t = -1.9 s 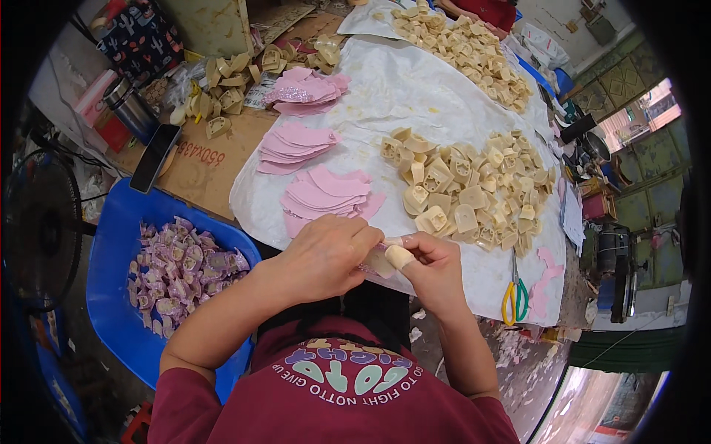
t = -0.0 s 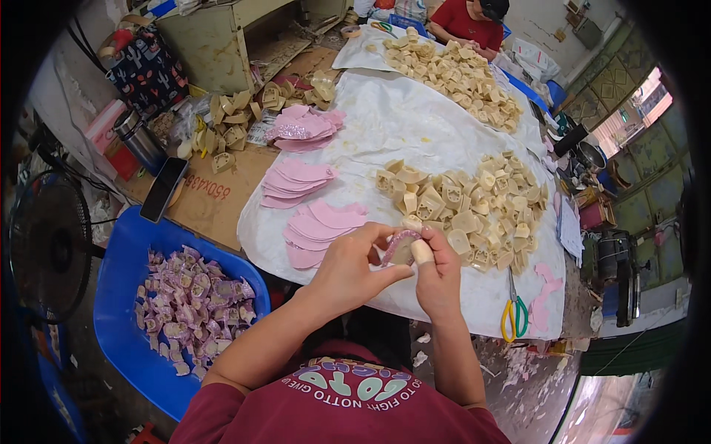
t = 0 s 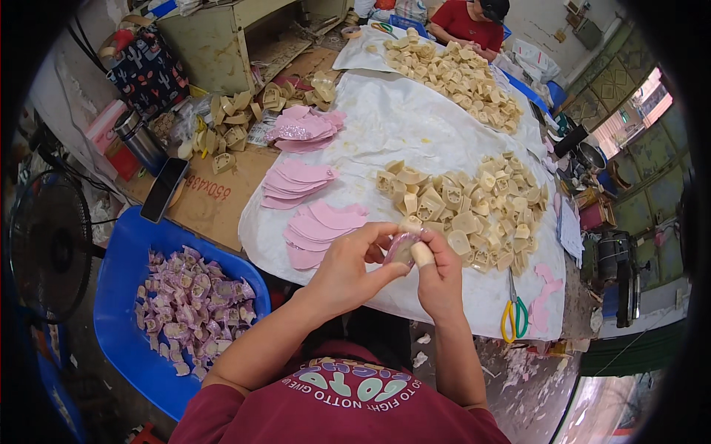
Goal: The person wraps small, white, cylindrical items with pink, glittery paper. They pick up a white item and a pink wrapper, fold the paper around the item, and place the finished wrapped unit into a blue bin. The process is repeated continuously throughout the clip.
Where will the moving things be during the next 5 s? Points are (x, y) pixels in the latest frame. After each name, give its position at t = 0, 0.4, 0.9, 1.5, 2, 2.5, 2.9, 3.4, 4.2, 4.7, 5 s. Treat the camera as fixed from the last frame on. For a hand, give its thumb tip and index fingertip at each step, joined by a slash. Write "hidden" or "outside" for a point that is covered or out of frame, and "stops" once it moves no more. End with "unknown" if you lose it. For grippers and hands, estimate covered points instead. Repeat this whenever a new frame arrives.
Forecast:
cream plastic block covered in pink glitter paper: (400, 250) (401, 255) (365, 288) hidden hidden hidden hidden hidden hidden hidden hidden
cream plastic heel-shaped block: hidden hidden hidden hidden hidden hidden (431, 246) (424, 249) (403, 241) (371, 245) (366, 253)
pink glitter wrapper: hidden hidden hidden hidden (328, 214) (333, 214) (347, 246) (370, 214) (394, 209) (367, 209) (359, 217)
left hand: (402, 262)/(393, 235) (396, 266)/(395, 235) (363, 241)/(387, 246) (220, 315)/(206, 305) (276, 261)/(275, 247) (330, 253)/(328, 242) (352, 245)/(359, 242) (361, 206)/(375, 212) (384, 209)/(394, 222) (358, 205)/(379, 216) (351, 215)/(374, 227)
right hand: (414, 249)/(406, 230) (412, 252)/(390, 255) (377, 266)/(360, 283) (377, 274)/(371, 267) (343, 225)/(346, 218) (347, 219)/(347, 212) (374, 267)/(373, 251) (431, 264)/(427, 239) (392, 256)/(411, 234) (457, 234)/(465, 206) (409, 262)/(418, 222)

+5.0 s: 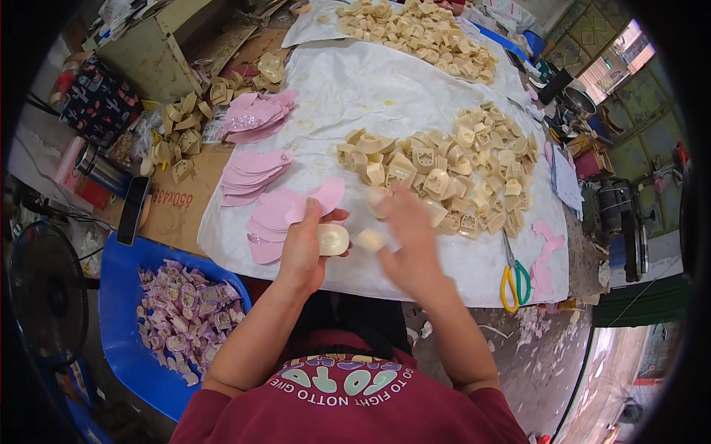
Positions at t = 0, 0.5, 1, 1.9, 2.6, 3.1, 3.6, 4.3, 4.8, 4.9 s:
cream plastic heel-shaped block: (331, 239) (299, 282) (318, 273) (325, 275) (343, 256) (339, 267) (349, 259) (330, 256) (333, 275) (336, 268)
pink glitter wrapper: (320, 200) (304, 214) (303, 243) (302, 249) (334, 249) (330, 265) (336, 269) (350, 267) (360, 264) (360, 259)
left hand: (309, 199)/(339, 208) (283, 211)/(306, 197) (286, 236)/(317, 220) (293, 249)/(324, 225) (321, 253)/(338, 243) (338, 263)/(335, 256) (334, 254)/(347, 244) (320, 268)/(322, 257) (328, 292)/(328, 282) (329, 283)/(331, 275)
right hand: (382, 241)/(383, 196) (306, 293)/(303, 260) (334, 278)/(341, 260) (342, 282)/(352, 266) (363, 271)/(361, 254) (360, 272)/(356, 259) (353, 265)/(360, 254) (342, 282)/(350, 243) (380, 273)/(363, 253) (375, 271)/(360, 250)

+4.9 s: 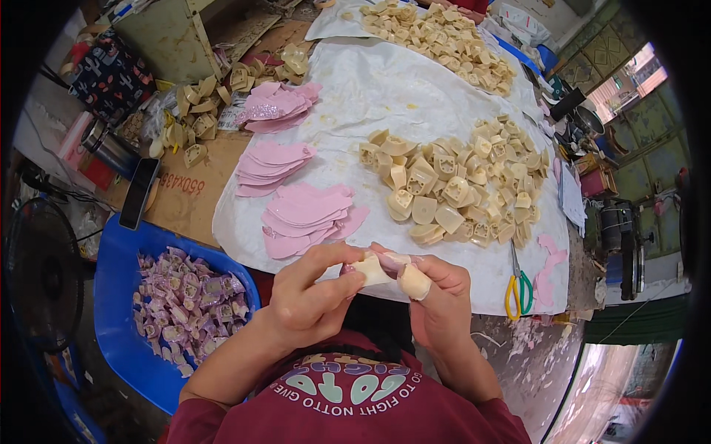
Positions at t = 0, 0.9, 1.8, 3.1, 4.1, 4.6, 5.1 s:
cream plastic heel-shaped block: (371, 271) (365, 262) (355, 242) (368, 251) (378, 258) (379, 245) (375, 246)
pink glitter wrapper: (390, 263) (363, 273) (354, 255) (368, 248) (374, 268) (374, 233) (375, 240)
left hand: (355, 285)/(362, 277) (365, 256)/(359, 246) (329, 220)/(357, 203) (379, 277)/(343, 182) (379, 267)/(374, 237) (390, 252)/(365, 234) (374, 253)/(367, 234)
right hand: (404, 275)/(389, 254) (381, 265)/(374, 247) (377, 266)/(380, 235) (380, 255)/(362, 218) (398, 244)/(387, 231) (405, 236)/(386, 223) (387, 254)/(378, 226)

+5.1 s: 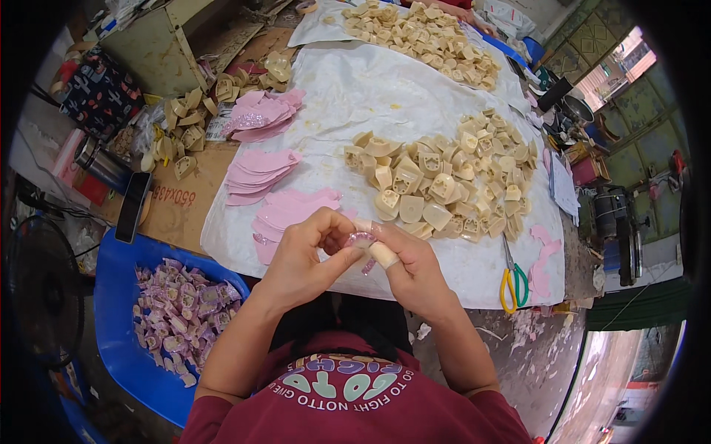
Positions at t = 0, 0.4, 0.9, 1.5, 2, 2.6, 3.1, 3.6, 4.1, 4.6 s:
cream plastic heel-shaped block: (361, 246) (370, 240) (367, 266) (368, 255) (357, 256) (347, 259) (296, 272) hidden hidden hidden
pink glitter wrapper: (360, 240) (366, 231) (363, 257) (368, 254) (356, 250) (346, 251) (290, 265) hidden hidden hidden
pink glitter wrapper: hidden hidden hidden hidden hidden hidden hidden (291, 201) (328, 178) (320, 225)
left hand: (360, 253)/(352, 235) (364, 250)/(368, 221) (357, 248)/(373, 239) (356, 264)/(355, 237) (352, 266)/(345, 250) (335, 262)/(332, 251) (288, 276)/(285, 266) (189, 284)/(176, 269) (297, 253)/(289, 235) (322, 228)/(341, 225)
right hand: (373, 253)/(363, 227) (380, 240)/(359, 253) (379, 261)/(372, 273) (386, 238)/(369, 265) (376, 257)/(372, 259) (373, 246)/(362, 252) (319, 271)/(317, 263) (301, 225)/(294, 210) (339, 190)/(340, 175) (343, 245)/(344, 235)

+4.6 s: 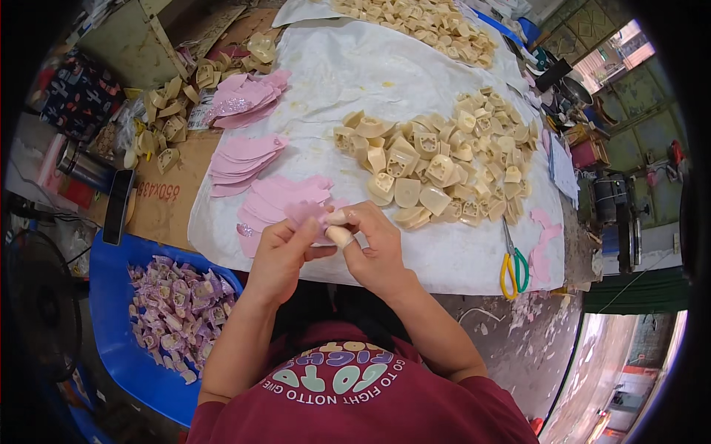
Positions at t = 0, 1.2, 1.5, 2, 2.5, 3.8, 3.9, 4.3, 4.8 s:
cream plastic heel-shaped block: (409, 218) (410, 225) (436, 216) (349, 253) (325, 248) (340, 271) (339, 274) (341, 270) (349, 255)
pink glitter wrapper: (309, 215) (262, 205) (312, 204) (341, 196) (307, 195) (310, 239) (309, 241) (292, 249) (329, 242)
left hand: (311, 219)/(332, 214) (242, 197)/(263, 182) (297, 192)/(317, 179) (318, 189)/(351, 208) (284, 194)/(324, 203) (300, 238)/(330, 214) (299, 240)/(333, 213) (304, 245)/(336, 213) (319, 244)/(336, 237)
right hand: (335, 236)/(335, 225) (408, 234)/(414, 218) (450, 219)/(454, 207) (345, 280)/(355, 256) (413, 208)/(416, 183) (350, 273)/(358, 252) (351, 276)/(362, 260) (348, 273)/(361, 260) (369, 267)/(369, 253)

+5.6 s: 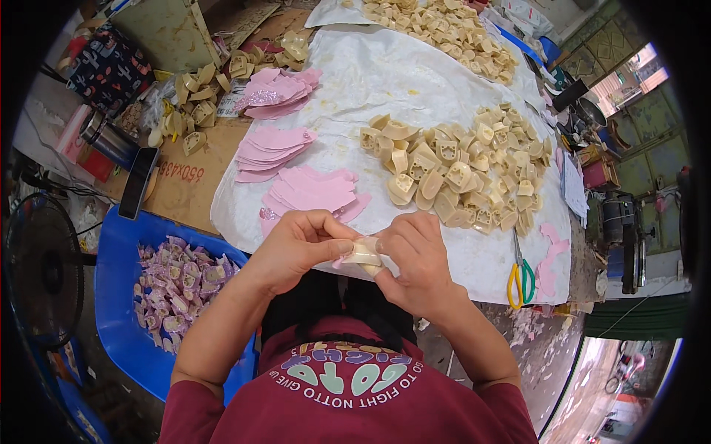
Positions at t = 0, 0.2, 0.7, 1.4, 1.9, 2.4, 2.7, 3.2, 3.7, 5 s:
cream plastic heel-shaped block: (363, 253) (364, 258) (362, 257) (374, 238) (371, 244) (338, 236) (377, 266) (372, 240) (368, 243) (374, 238)
pink glitter wrapper: (341, 260) (344, 267) (343, 264) (360, 230) (355, 252) (372, 228) (399, 245) (388, 239) hidden hidden
left hand: (349, 246)/(352, 242) (348, 255)/(349, 250) (352, 253)/(353, 252) (357, 236)/(365, 229) (355, 233)/(366, 233) (331, 245)/(333, 231) (360, 276)/(368, 269) (357, 256)/(370, 244) (368, 245)/(367, 232) (358, 244)/(367, 230)
right hand: (381, 262)/(384, 250) (379, 265)/(381, 253) (372, 265)/(378, 256) (367, 248)/(380, 241) (373, 253)/(383, 244) (391, 255)/(452, 182) (414, 250)/(397, 239) (386, 263)/(386, 234) (366, 254)/(375, 218) (389, 246)/(383, 239)

